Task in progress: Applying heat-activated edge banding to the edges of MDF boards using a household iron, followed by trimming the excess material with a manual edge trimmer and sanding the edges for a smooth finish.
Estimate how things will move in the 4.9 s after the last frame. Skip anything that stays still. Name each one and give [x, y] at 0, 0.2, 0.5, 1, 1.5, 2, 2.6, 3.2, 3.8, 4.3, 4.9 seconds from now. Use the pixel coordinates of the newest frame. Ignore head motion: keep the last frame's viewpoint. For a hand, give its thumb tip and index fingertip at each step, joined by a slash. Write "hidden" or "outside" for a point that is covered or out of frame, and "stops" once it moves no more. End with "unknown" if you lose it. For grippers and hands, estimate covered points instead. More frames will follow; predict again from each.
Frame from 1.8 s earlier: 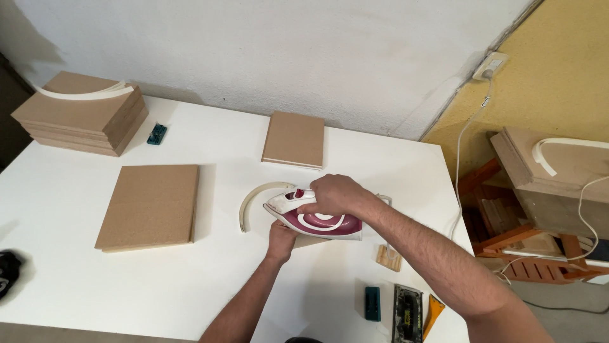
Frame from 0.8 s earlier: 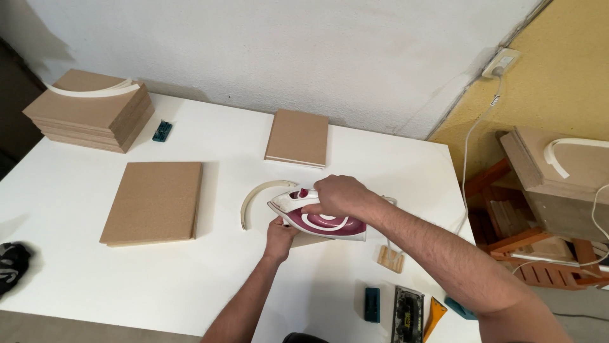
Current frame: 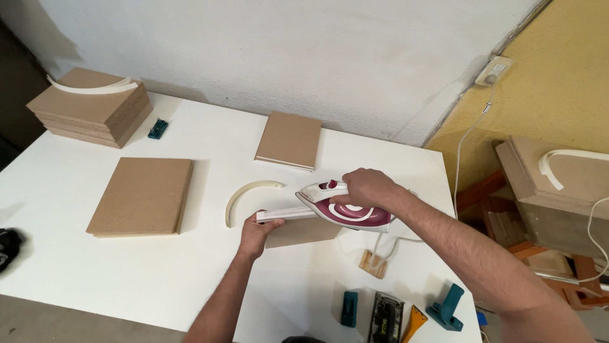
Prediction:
purple and white clothes iron: [344, 206] [357, 205] [377, 203] [367, 203] [333, 206] [307, 208] [277, 209] [286, 208] [340, 204] [370, 202] [397, 173]
left hand: [286, 223]/[278, 215] [285, 224]/[277, 216] [286, 222]/[279, 215] [284, 223]/[276, 215] [285, 224]/[277, 215] [285, 224]/[278, 215] [283, 217]/[274, 202] [283, 222]/[278, 212] [282, 226]/[275, 218] stops
right hand: [330, 202]/[349, 191] [344, 200]/[363, 191] [364, 197]/[383, 189] [354, 199]/[372, 192] [319, 201]/[337, 190] [290, 204]/[309, 192] [261, 209]/[280, 195] [271, 207]/[290, 193] [328, 201]/[345, 189] [357, 199]/[375, 189] [400, 173]/[411, 170]

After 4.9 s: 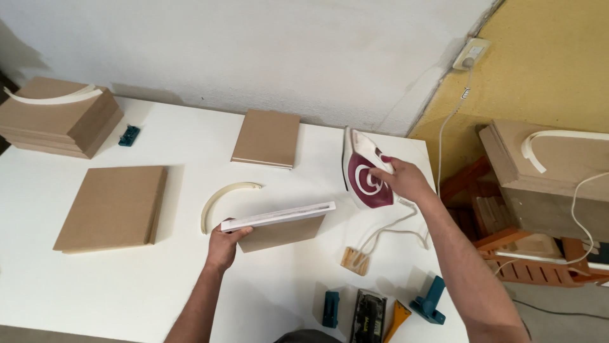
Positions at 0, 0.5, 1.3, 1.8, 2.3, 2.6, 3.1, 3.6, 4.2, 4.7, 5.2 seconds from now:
purple and white clothes iron: [367, 171] [383, 189] stops
MDF board with white edge banding: [281, 229] [283, 228] [281, 229] [282, 229] [276, 232] [275, 229] [275, 232] [275, 234] [273, 234] [270, 239] [276, 243]
white paper strip: [279, 215] [279, 215] [279, 215] [320, 181] [325, 211] [314, 199] stops
small wooden block: [355, 261] [355, 261] [355, 261] [355, 261] [355, 261] [355, 261] [348, 261] [350, 244] [323, 213] [255, 220] [226, 225]
right hand: [369, 171]/[383, 166] [377, 199]/[386, 206] [339, 224]/[342, 214] [361, 204]/[364, 212] [346, 234]/[345, 240] [367, 288]/[371, 289] [344, 276]/[357, 254] [346, 264]/[353, 239] [321, 232]/[314, 207] [255, 238]/[250, 215] [224, 243]/[221, 212]

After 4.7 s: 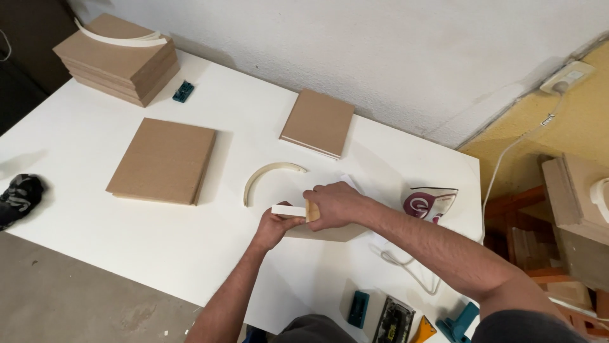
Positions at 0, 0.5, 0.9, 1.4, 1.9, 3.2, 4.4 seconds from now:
small wooden block: [313, 211] [284, 210] [338, 218] [403, 221] [343, 218] [353, 224] [375, 270]
left hand: [305, 222]/[297, 215] [298, 226]/[294, 214] [303, 222]/[297, 216] [303, 225]/[296, 219] [304, 225]/[296, 218] [305, 227]/[297, 220] [289, 226]/[284, 207]
right hand: [311, 229]/[306, 203] [281, 227]/[279, 194] [335, 233]/[332, 203] [394, 238]/[394, 208] [340, 233]/[335, 208] [356, 236]/[349, 209] [379, 287]/[384, 283]

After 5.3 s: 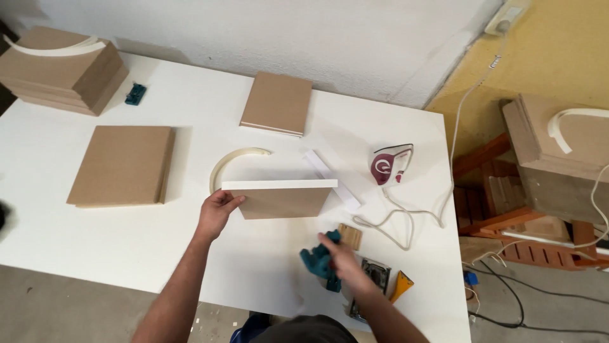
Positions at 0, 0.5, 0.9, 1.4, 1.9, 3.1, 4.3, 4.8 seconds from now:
MDF board with white edge banding: [283, 199] [284, 198] [278, 198] [294, 195] [296, 196] [281, 207] stops
teal end cutter with plunger knob: [320, 255] [268, 251] [258, 253] [225, 207] [223, 200] [224, 190] [166, 266] [158, 296]
left hand: [244, 199]/[235, 202] [242, 201]/[239, 197] [235, 195]/[223, 203] [240, 194]/[240, 187] [238, 194]/[240, 187] [224, 203]/[229, 197] [157, 268]/[165, 245] unknown
right hand: [311, 231]/[320, 240] [273, 236]/[280, 256] [273, 258]/[263, 244] [247, 214]/[243, 200] [245, 209]/[242, 194] [247, 204]/[249, 189] [234, 193]/[254, 187] [232, 204]/[258, 188]

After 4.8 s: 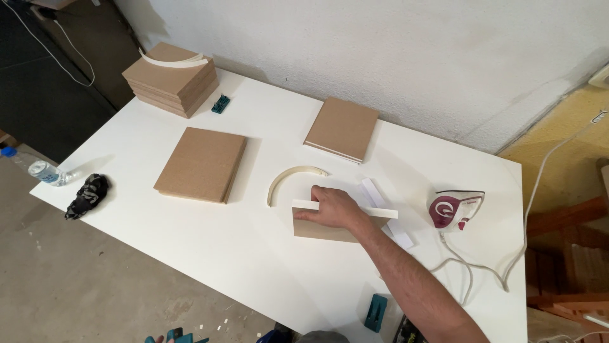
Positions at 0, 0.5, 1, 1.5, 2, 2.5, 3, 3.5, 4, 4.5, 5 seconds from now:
MDF board with white edge banding: [337, 227] [333, 220] [335, 220] [335, 224] [338, 228] [337, 231] [339, 230] [349, 231] [340, 218] [341, 218] [332, 263]
teal end cutter with plunger knob: [217, 288] [205, 316] [277, 234] [363, 185] [371, 199] [378, 212] [378, 212] [387, 210] [352, 278] [414, 294] [486, 316]
right hand: [295, 217]/[319, 207] [373, 219]/[372, 215] [372, 217]/[375, 211] [370, 225]/[374, 218] [368, 222]/[374, 223] [371, 221]/[373, 222] [397, 207]/[386, 218] [397, 199]/[392, 213] [369, 293]/[365, 269] [433, 303]/[431, 294] [510, 323]/[500, 331]

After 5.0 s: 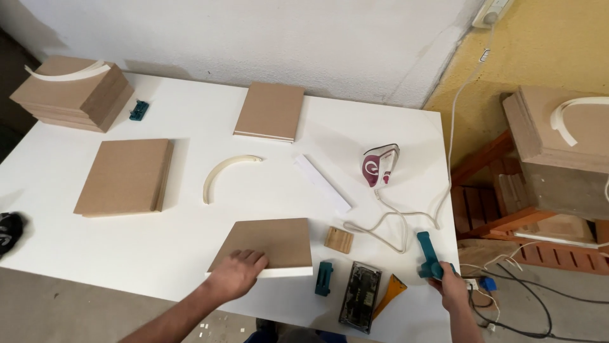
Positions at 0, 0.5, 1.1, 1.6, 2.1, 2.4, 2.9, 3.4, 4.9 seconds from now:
MDF board with white edge banding: [269, 246] [266, 254] [251, 285] [251, 285] [251, 282] stops
small teal edge trimmer: [324, 278] [324, 278] [324, 278] [324, 278] [288, 338] outside [202, 335] [242, 340] outside
left hand: [249, 270]/[261, 262] [255, 283]/[265, 273] [257, 302]/[274, 296] [268, 322]/[291, 303] stops
right hand: [443, 260]/[437, 269] [308, 302]/[296, 295] [255, 322]/[262, 319] [305, 308]/[314, 310] [292, 335]/[308, 337] outside [208, 336]/[219, 339] [250, 340]/[258, 342] outside

